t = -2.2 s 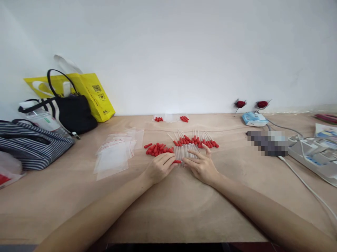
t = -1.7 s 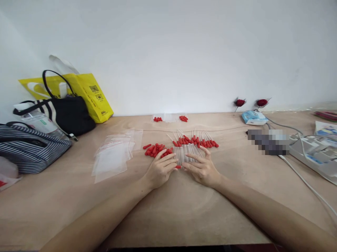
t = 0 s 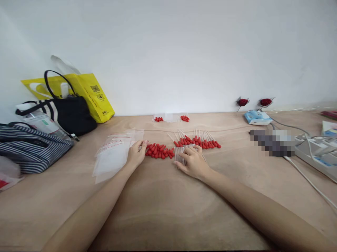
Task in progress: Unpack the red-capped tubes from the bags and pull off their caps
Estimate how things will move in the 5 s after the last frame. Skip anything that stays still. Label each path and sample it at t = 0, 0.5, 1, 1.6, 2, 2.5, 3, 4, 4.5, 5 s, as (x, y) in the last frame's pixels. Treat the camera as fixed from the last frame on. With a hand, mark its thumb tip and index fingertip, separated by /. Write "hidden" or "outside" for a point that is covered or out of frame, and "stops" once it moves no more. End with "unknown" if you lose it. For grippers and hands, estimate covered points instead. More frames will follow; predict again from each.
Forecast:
red rubber cap: (176, 143) (176, 143) (171, 150) (162, 160) (169, 163) (178, 167) (179, 169) (161, 136) hidden hidden
clear glass tube: (172, 139) hidden hidden (170, 152) (184, 164) (183, 167) (183, 168) (179, 157) hidden hidden
left hand: (147, 141)/(149, 142) (171, 139)/(168, 145) unknown
right hand: (176, 162)/(180, 160) (196, 163)/(196, 160) (182, 176)/(190, 164) (183, 168)/(191, 157) (187, 168)/(185, 158) (187, 168)/(183, 164) (190, 168)/(187, 169) (182, 157)/(184, 157) (180, 161)/(183, 156) (204, 157)/(201, 152)

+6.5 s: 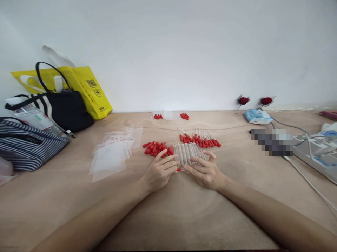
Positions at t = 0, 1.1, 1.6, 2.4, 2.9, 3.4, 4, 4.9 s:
red rubber cap: (179, 169) (149, 137) hidden hidden hidden hidden hidden hidden
clear glass tube: (183, 169) (199, 153) (204, 156) hidden hidden hidden hidden hidden
red rubber cap: hidden hidden hidden (171, 131) (178, 164) (179, 169) (172, 166) (140, 138)
clear glass tube: hidden hidden hidden (178, 123) (183, 165) (183, 169) (194, 165) (185, 154)
left hand: (177, 169)/(179, 171) (158, 137)/(154, 140) (177, 134)/(174, 137) (171, 132)/(172, 133) (179, 165)/(178, 163) (177, 168)/(178, 170) (170, 166)/(174, 167) (147, 137)/(146, 142)
right hand: (189, 170)/(184, 170) (200, 152)/(198, 151) (205, 149)/(203, 152) (205, 151)/(204, 144) (186, 165)/(182, 163) (188, 169)/(184, 168) (198, 166)/(193, 164) (185, 154)/(185, 154)

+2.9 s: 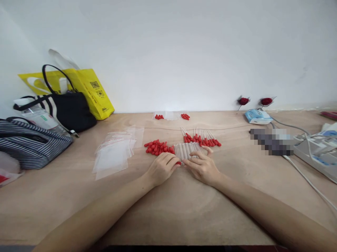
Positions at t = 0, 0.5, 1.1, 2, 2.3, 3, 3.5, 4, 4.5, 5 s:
red rubber cap: (179, 163) (179, 167) (173, 165) (142, 138) (141, 135) hidden hidden hidden hidden hidden
clear glass tube: (183, 163) (184, 167) (194, 163) (186, 153) hidden hidden hidden hidden hidden hidden
red rubber cap: hidden hidden hidden hidden hidden hidden (164, 139) (174, 160) (179, 170) (178, 173)
clear glass tube: hidden hidden hidden hidden hidden hidden hidden (185, 156) (184, 171) (185, 173)
left hand: (180, 164)/(179, 162) (177, 167)/(179, 169) (171, 165)/(175, 166) (148, 137)/(147, 142) (145, 134)/(146, 139) (147, 135)/(146, 140) (167, 139)/(169, 139) (181, 160)/(181, 160) (179, 172)/(178, 171) (178, 172)/(176, 175)
right hand: (187, 164)/(182, 162) (189, 167)/(185, 167) (198, 165)/(194, 163) (186, 153)/(186, 153) (183, 158)/(187, 155) (194, 139)/(195, 141) (187, 134)/(189, 139) (194, 162)/(194, 153) (189, 170)/(186, 170) (189, 174)/(187, 174)

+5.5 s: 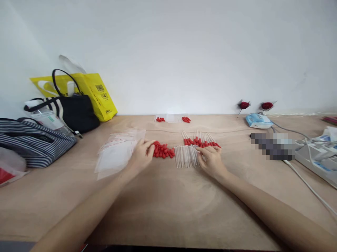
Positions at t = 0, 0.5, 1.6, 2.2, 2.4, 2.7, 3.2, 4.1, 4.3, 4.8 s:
red rubber cap: (154, 143) (142, 140) hidden hidden hidden hidden hidden hidden hidden hidden
clear glass tube: (195, 148) (187, 157) hidden hidden hidden hidden hidden hidden hidden hidden
red rubber cap: hidden hidden (196, 137) (190, 159) (187, 169) (191, 168) (176, 150) (207, 153) stops
clear glass tube: hidden hidden (191, 130) (181, 166) (182, 169) (177, 166) (155, 143) (180, 150) (181, 152) hidden
left hand: (154, 146)/(157, 143) (148, 139)/(149, 141) (165, 160)/(167, 160) (180, 167)/(179, 167) (178, 168)/(176, 170) (170, 166)/(170, 170) (152, 148)/(155, 148) (177, 155)/(178, 152) (179, 153)/(177, 153) (171, 158)/(170, 161)
right hand: (200, 153)/(195, 151) (188, 158)/(189, 157) (197, 139)/(193, 139) (189, 167)/(183, 166) (187, 171)/(187, 170) (193, 169)/(194, 170) (182, 152)/(177, 150) (208, 156)/(208, 156) (205, 155)/(205, 156) (194, 138)/(194, 140)

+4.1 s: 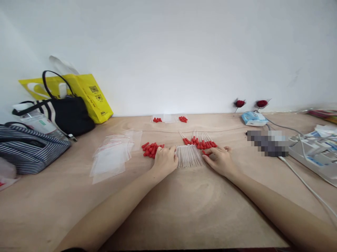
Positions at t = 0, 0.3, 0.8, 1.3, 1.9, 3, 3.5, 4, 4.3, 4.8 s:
red rubber cap: hidden hidden hidden hidden (199, 141) (187, 171) (205, 155) (205, 153) hidden hidden
clear glass tube: hidden hidden hidden hidden (190, 135) (181, 171) (175, 147) (177, 152) hidden hidden
left hand: (174, 156)/(175, 153) (176, 154)/(175, 154) (168, 159)/(167, 162) (172, 162)/(173, 162) (175, 166)/(177, 160) (175, 168)/(174, 171) (172, 150)/(175, 149) (175, 151)/(177, 148) (176, 151)/(177, 148) (171, 146)/(172, 145)
right hand: (205, 156)/(206, 156) (202, 155)/(203, 156) (191, 138)/(192, 140) unknown

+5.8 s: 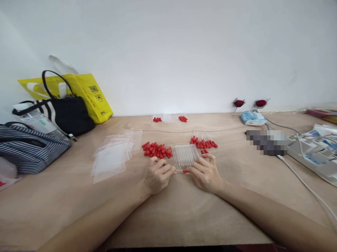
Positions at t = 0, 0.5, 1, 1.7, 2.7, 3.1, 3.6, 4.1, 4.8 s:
red rubber cap: (185, 172) (211, 152) (205, 154) hidden hidden hidden hidden hidden hidden
clear glass tube: (179, 171) (173, 146) (176, 151) hidden hidden hidden hidden hidden hidden
red rubber cap: hidden hidden hidden hidden hidden (199, 134) (195, 150) (189, 173) (207, 151)
clear glass tube: hidden hidden hidden hidden hidden (197, 129) (182, 164) (182, 171) (173, 149)
red-capped glass tube: hidden hidden hidden hidden hidden (182, 138) (170, 131) stops
left hand: (172, 168)/(172, 171) (170, 150)/(171, 152) (174, 149)/(174, 148) (173, 168)/(172, 158) (172, 165)/(171, 161) (171, 163)/(170, 161) (178, 165)/(181, 161) (177, 170)/(178, 172) (173, 154)/(174, 158)
right hand: (191, 169)/(190, 171) (210, 150)/(211, 152) (206, 153)/(209, 153) (198, 164)/(202, 166) (193, 137)/(197, 140) (197, 131)/(198, 137) (189, 165)/(185, 164) (189, 175)/(190, 174) (209, 152)/(206, 150)

